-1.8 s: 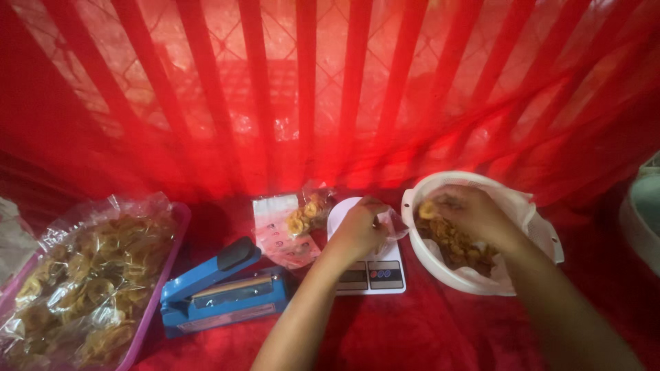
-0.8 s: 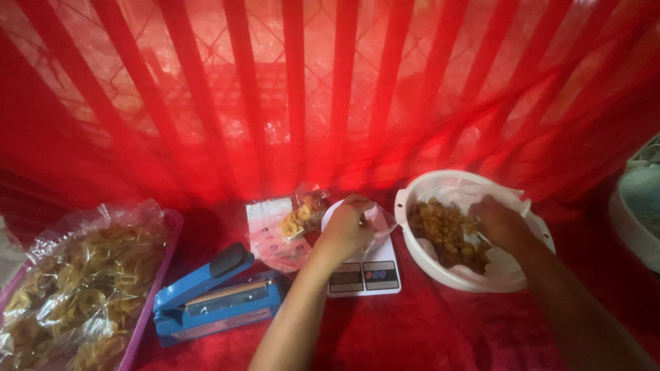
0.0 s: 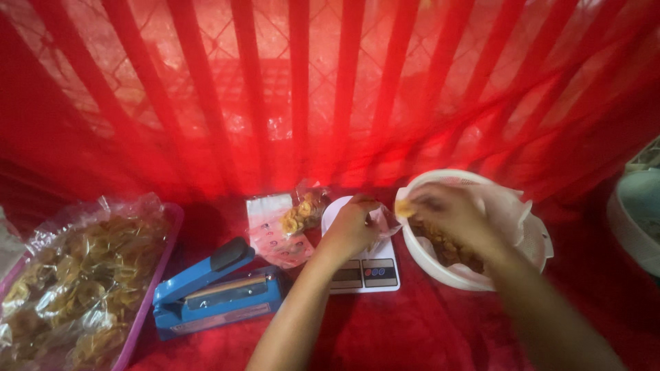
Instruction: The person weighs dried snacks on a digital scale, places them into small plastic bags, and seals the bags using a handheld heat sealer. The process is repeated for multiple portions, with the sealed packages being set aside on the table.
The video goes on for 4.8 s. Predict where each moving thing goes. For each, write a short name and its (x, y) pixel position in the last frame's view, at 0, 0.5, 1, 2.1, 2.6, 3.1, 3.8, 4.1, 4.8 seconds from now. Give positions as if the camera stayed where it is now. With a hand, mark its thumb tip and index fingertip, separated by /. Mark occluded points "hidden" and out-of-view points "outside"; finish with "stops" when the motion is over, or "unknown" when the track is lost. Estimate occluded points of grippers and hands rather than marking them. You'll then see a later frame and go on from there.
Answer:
small clear plastic bag: (381, 224) (378, 222) (373, 221) (376, 222) (378, 222) (377, 224) (373, 205) stops
left hand: (384, 232)/(384, 204) (372, 221)/(377, 200) (366, 217)/(372, 195) (372, 221)/(373, 198) (374, 218)/(378, 201) (377, 221)/(374, 199) (359, 201)/(367, 181) (362, 202)/(364, 180) (362, 205)/(365, 187)
right hand: (411, 207)/(410, 204) (400, 213)/(390, 209) (450, 255)/(451, 249) (452, 237)/(453, 232) (401, 214)/(402, 209) (387, 210)/(382, 208) (437, 227)/(430, 221) (472, 227)/(465, 223) (469, 232)/(465, 227)

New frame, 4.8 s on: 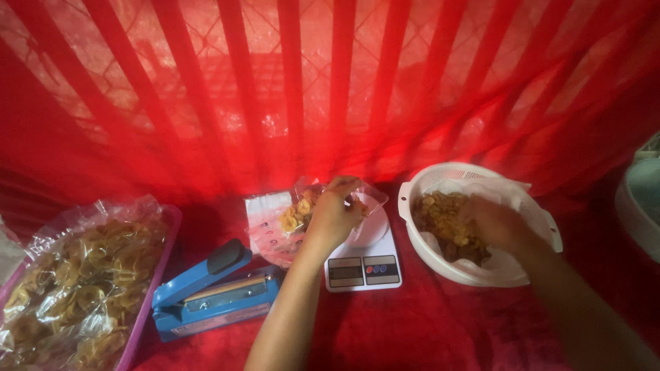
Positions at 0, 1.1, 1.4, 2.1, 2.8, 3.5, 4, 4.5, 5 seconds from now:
small clear plastic bag: (368, 206) (361, 201) (366, 222) (371, 224) (374, 224) (364, 226) stops
left hand: (359, 203)/(362, 185) (355, 205)/(361, 187) (367, 224)/(371, 220) (361, 244)/(378, 241) (359, 236)/(365, 231) (342, 240)/(360, 233) (346, 238)/(360, 231) (353, 241)/(371, 237) (364, 241)/(373, 233)
right hand: (470, 227)/(465, 222) (374, 195)/(365, 180) (382, 230)/(373, 222) (469, 230)/(461, 228) (470, 210)/(467, 205) (402, 280)/(399, 277) (392, 239)/(392, 232) (478, 203)/(478, 196) (472, 213)/(465, 206)

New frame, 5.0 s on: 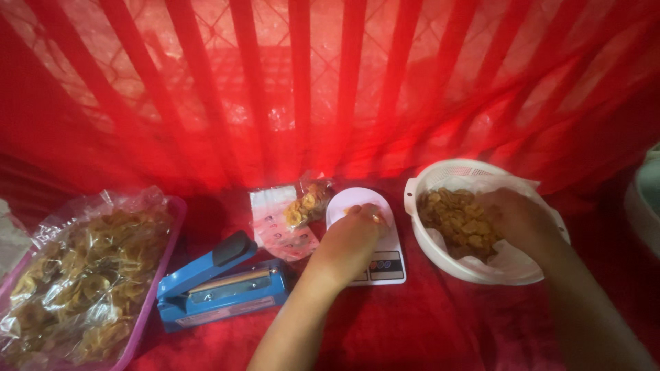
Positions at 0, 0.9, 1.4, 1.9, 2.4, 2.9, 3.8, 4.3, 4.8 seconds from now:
left hand: (374, 237)/(382, 229) (366, 238)/(384, 233) (378, 233)/(381, 223) (370, 238)/(385, 231) (374, 237)/(383, 232) (368, 235)/(381, 233) (376, 250)/(379, 222) (381, 245)/(377, 226) (385, 247)/(379, 221)
right hand: (483, 211)/(476, 203) (453, 220)/(451, 217) (462, 224)/(463, 220) (455, 221)/(458, 217) (462, 215)/(464, 214) (405, 262)/(410, 256) (444, 212)/(441, 211) (435, 220)/(432, 214) (475, 227)/(473, 223)

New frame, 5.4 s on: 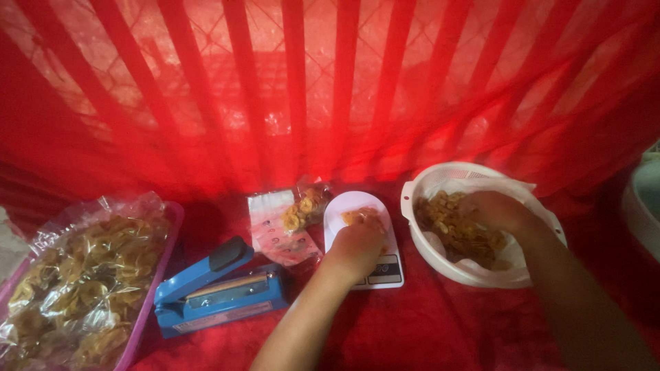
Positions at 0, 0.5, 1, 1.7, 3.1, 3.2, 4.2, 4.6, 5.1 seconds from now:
small clear plastic bag: (365, 220) (375, 224) (376, 228) (373, 230) (365, 213) (364, 213) (369, 213) (373, 217) (369, 205)
left hand: (383, 250)/(377, 228) (365, 243)/(376, 228) (365, 240)/(373, 233) (357, 238)/(361, 232) (356, 208)/(352, 198) (349, 203)/(354, 192) (353, 203)/(361, 189) (359, 210)/(368, 197) (358, 198)/(365, 188)
right hand: (469, 219)/(466, 215) (465, 214)/(462, 211) (470, 208)/(464, 207) (386, 244)/(383, 236) (386, 210)/(379, 199) (394, 207)/(386, 195) (461, 207)/(453, 202) (444, 203)/(440, 199) (385, 196)/(379, 187)

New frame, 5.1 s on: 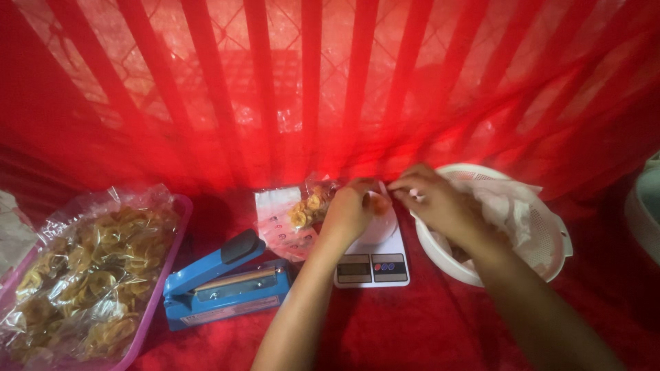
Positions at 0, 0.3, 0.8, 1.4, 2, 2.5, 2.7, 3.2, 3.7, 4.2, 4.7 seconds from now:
small clear plastic bag: (378, 204) (371, 215) stops
left hand: (368, 197)/(376, 187) (376, 210)/(366, 217) (361, 225)/(361, 215) (363, 225)/(358, 215) (349, 223)/(358, 221) (346, 220)/(362, 216) (345, 221)/(363, 214) (345, 225)/(352, 225) (349, 223)/(354, 223) stops
right hand: (396, 196)/(391, 186) (442, 191)/(439, 186) (474, 242)/(468, 234) (480, 211)/(474, 205) (458, 214)/(457, 211) (396, 305)/(396, 302) (384, 255)/(381, 253) (471, 197)/(467, 195) (475, 230)/(466, 230) (481, 211)/(471, 209) (447, 201)/(450, 199)

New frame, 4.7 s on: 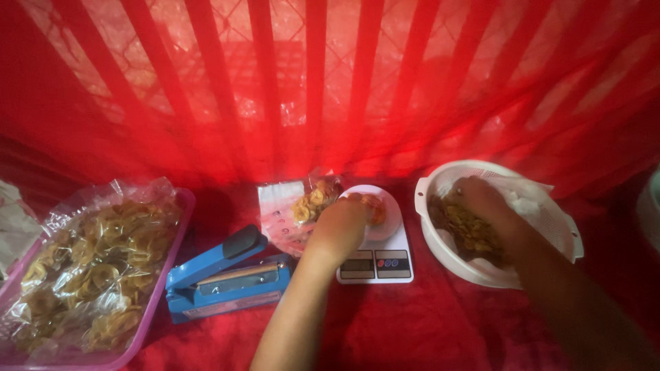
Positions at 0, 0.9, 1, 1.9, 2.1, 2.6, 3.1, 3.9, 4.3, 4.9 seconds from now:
small clear plastic bag: (372, 210) (372, 208) (372, 210) (376, 208) (373, 212) (379, 217) (385, 221) (373, 225) (376, 229) (370, 226)
round banana chip: hidden (405, 300) (391, 305) hidden hidden hidden hidden hidden hidden hidden
left hand: (358, 220)/(363, 215) (353, 219)/(357, 215) (353, 219)/(357, 216) (352, 211)/(353, 211) (357, 202)/(346, 197) (350, 208)/(348, 211) (371, 222)/(369, 205) (371, 221)/(354, 223) (365, 227)/(355, 228) (365, 225)/(353, 216)
right hand: (454, 197)/(456, 195) (412, 291)/(411, 288) (396, 299)/(398, 298) (405, 232)/(399, 218) (395, 205)/(401, 201) (402, 210)/(403, 211) (403, 207)/(404, 206) (396, 215)/(401, 214) (392, 237)/(381, 227) (391, 219)/(393, 215)

